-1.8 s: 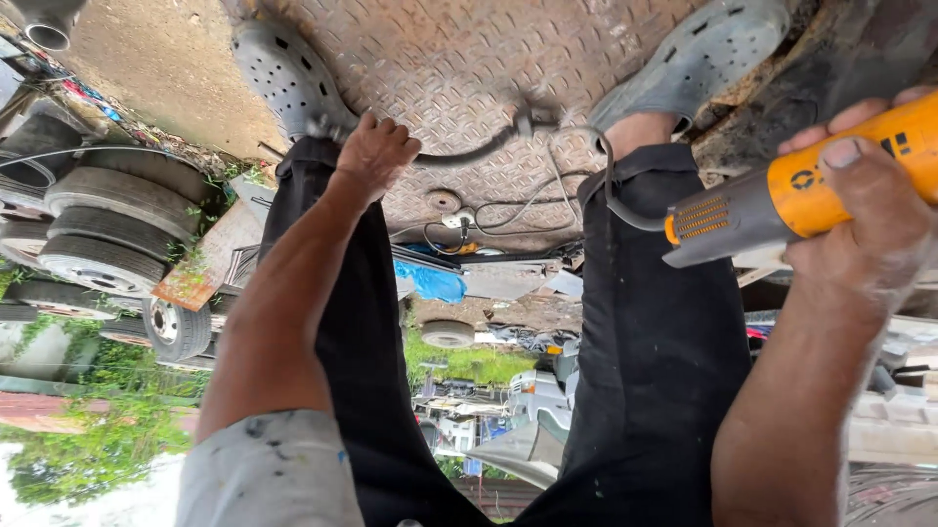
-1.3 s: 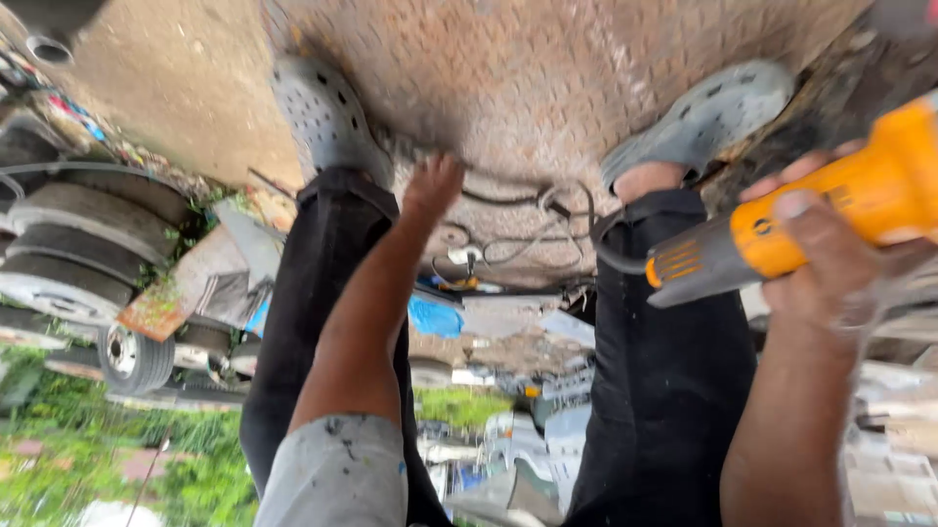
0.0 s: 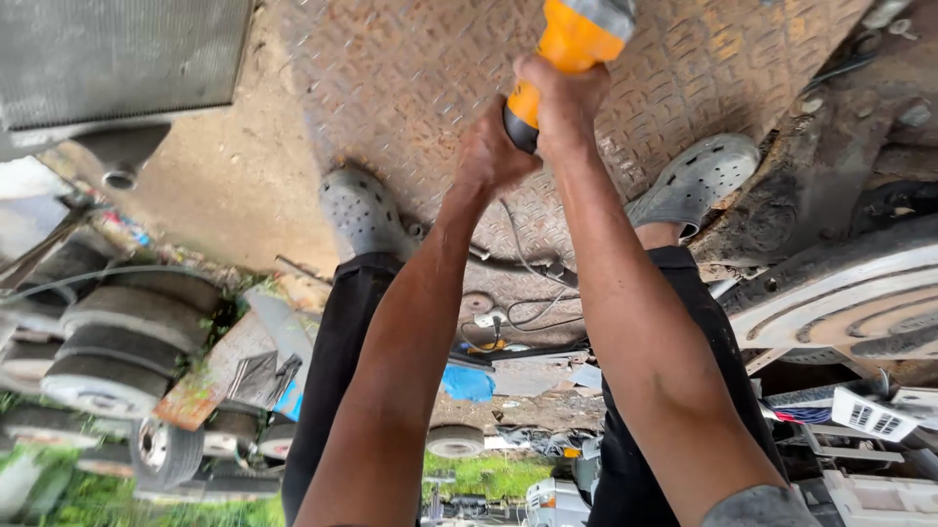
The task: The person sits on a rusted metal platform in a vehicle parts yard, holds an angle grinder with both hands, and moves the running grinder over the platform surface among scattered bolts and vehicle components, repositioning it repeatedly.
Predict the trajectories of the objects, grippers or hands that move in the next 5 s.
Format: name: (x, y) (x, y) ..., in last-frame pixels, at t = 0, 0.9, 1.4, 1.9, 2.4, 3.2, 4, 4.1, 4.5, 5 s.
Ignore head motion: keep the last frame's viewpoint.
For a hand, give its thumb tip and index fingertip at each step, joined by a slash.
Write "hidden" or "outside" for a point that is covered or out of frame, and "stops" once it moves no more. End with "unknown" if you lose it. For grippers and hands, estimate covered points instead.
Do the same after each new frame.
orange angle grinder: (572, 44) (536, 6) (601, 39) (593, 11) (515, 0) outside outside outside (483, 20) (526, 67)
left hand: (539, 165)/(520, 110) (484, 136)/(472, 72) (511, 142)/(509, 83) (519, 135)/(511, 72) (489, 140)/(460, 87) (490, 110)/(473, 44) (434, 91)/(406, 24) (439, 117)/(417, 50) (460, 147)/(442, 93) (493, 183)/(474, 125)
right hand: (529, 59)/(543, 48) (477, 14)/outside (542, 34)/(560, 22) (534, 11)/outside (463, 23)/(488, 5) outside outside outside (439, 43)/(461, 27) (487, 86)/(505, 72)

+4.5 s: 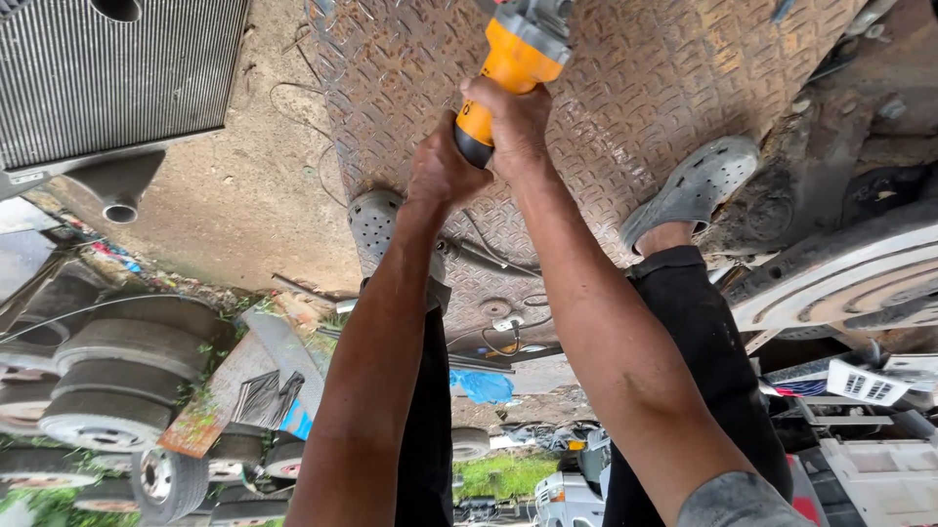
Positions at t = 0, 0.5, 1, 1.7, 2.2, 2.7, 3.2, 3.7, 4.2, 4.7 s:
orange angle grinder: (513, 63) (551, 100) (554, 102) (649, 70) (670, 35) (659, 43) (679, 28) (685, 55) (703, 46) (718, 46)
left hand: (492, 174)/(472, 126) (522, 204)/(501, 152) (531, 206)/(509, 159) (592, 179)/(579, 125) (641, 155)/(610, 100) (642, 167)/(605, 121) (672, 142)/(632, 93) (705, 124)/(664, 72) (703, 125)/(671, 66) (704, 137)/(678, 78)
right hand: (477, 88)/(494, 71) (520, 121)/(533, 107) (524, 124)/(535, 110) (612, 87)/(624, 72) (640, 59)/(656, 39) (632, 70)/(644, 45) (653, 45)/(668, 26) (680, 30)/(692, 12) (703, 21)/(716, 8) (723, 27)/(734, 11)

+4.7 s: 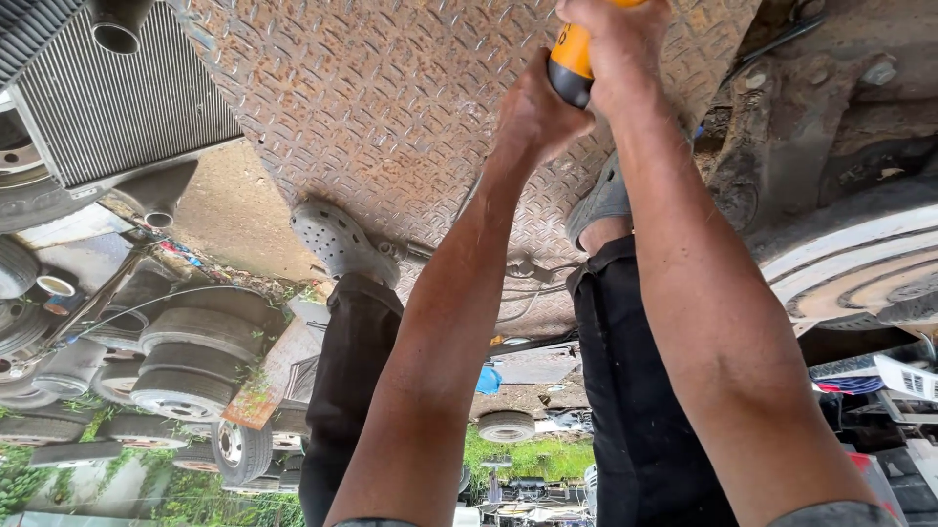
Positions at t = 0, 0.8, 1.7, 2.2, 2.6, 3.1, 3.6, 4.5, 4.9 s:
orange angle grinder: (580, 37) (619, 56) (675, 69) (688, 68) (544, 40) (573, 94) (591, 106) (658, 125) (695, 73)
left hand: (588, 131)/(560, 70) (593, 169)/(565, 119) (623, 176)/(600, 127) (615, 151)/(599, 91) (544, 154)/(510, 98) (550, 198)/(525, 152) (548, 201)/(530, 151) (610, 206)/(590, 167) (623, 181)/(610, 134)
right hand: (565, 18)/outside (572, 71)/(596, 52) (626, 83)/(641, 68) (641, 56)/(667, 53) (511, 63)/(531, 42) (537, 106)/(557, 92) (554, 116)/(568, 101) (628, 125)/(645, 115) (649, 88)/(666, 77)

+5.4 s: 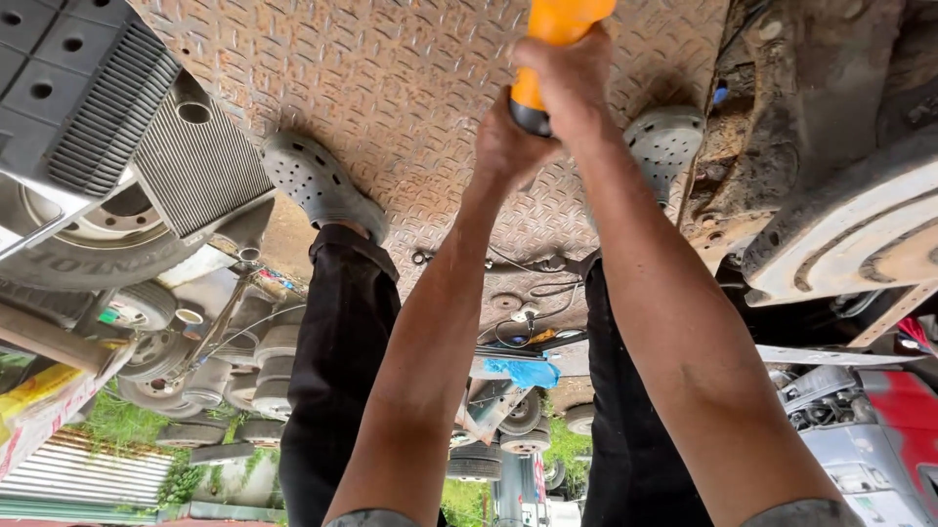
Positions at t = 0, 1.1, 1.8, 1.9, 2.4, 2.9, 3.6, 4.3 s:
orange angle grinder: (560, 22) (489, 45) (413, 60) (418, 64) (363, 89) (314, 80) (308, 62) (234, 62)
left hand: (565, 155)/(536, 104) (511, 161)/(476, 122) (431, 180)/(405, 135) (428, 181)/(405, 132) (399, 191)/(367, 154) (375, 179)/(345, 151) (358, 171)/(332, 131) (308, 161)/(284, 129)
right hand: (522, 54)/(547, 26) (451, 79)/(474, 53) (352, 98)/(376, 75) (358, 97)/(380, 75) (318, 125)/(331, 106) (279, 123)/(295, 101) (250, 99)/(272, 72) (201, 105)/(216, 75)

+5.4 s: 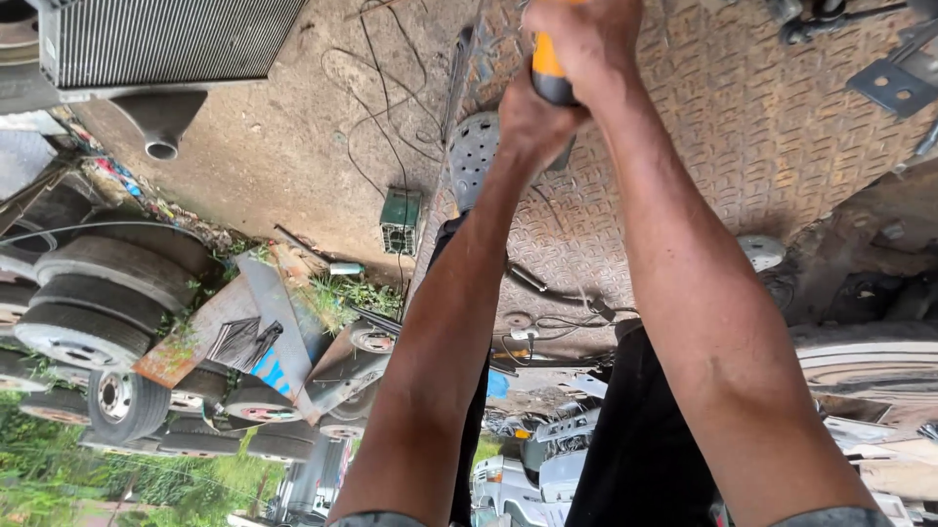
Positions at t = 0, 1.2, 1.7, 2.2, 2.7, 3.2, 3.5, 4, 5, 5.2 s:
orange angle grinder: (554, 44) (605, 111) (626, 108) (564, 102) (575, 101) (547, 101) (575, 71) (591, 126) (690, 131) (672, 164)
left hand: (604, 120)/(556, 78) (605, 210)/(564, 163) (620, 213)/(584, 169) (604, 202)/(564, 159) (600, 201)/(554, 161) (587, 195)/(547, 163) (591, 188)/(549, 141) (612, 226)/(580, 190) (661, 227)/(632, 184) (650, 259)/(624, 216)
right hand: (533, 36)/(552, 18) (566, 134)/(578, 113) (590, 132)/(603, 112) (542, 140)/(565, 106) (543, 132)/(561, 103) (520, 136)/(542, 100) (534, 107)/(552, 91) (565, 161)/(582, 136) (655, 149)/(667, 132) (646, 184)/(662, 162)

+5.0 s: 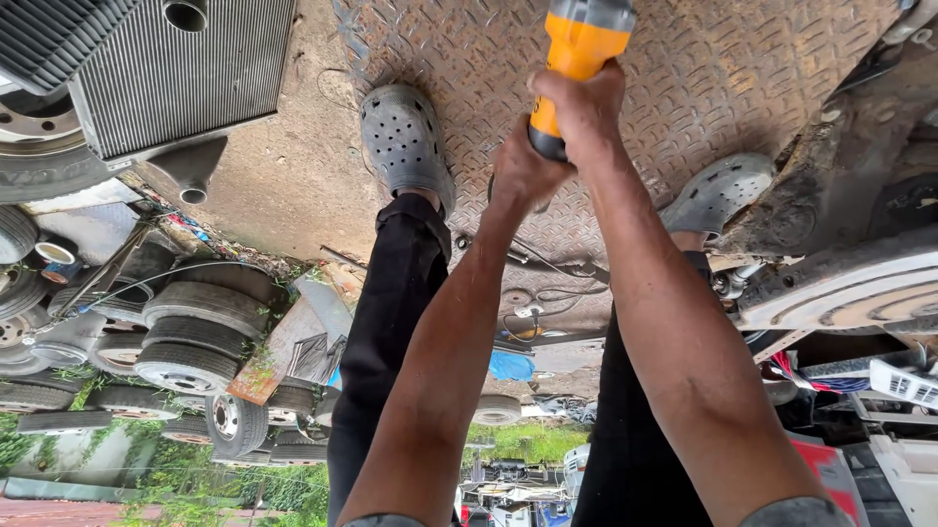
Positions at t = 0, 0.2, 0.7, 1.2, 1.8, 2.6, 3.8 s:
orange angle grinder: (579, 51) (575, 94) (587, 36) (606, 89) (551, 142) (569, 140) (477, 94)
left hand: (583, 167)/(544, 127) (581, 204)/(550, 163) (606, 162)/(566, 122) (591, 194)/(558, 151) (570, 228)/(534, 194) (588, 234)/(555, 199) (534, 195)/(503, 166)
right hand: (536, 80)/(553, 59) (541, 122)/(561, 94) (550, 76)/(574, 41) (561, 110)/(576, 90) (519, 167)/(533, 144) (538, 173)/(553, 147) (455, 135)/(471, 101)

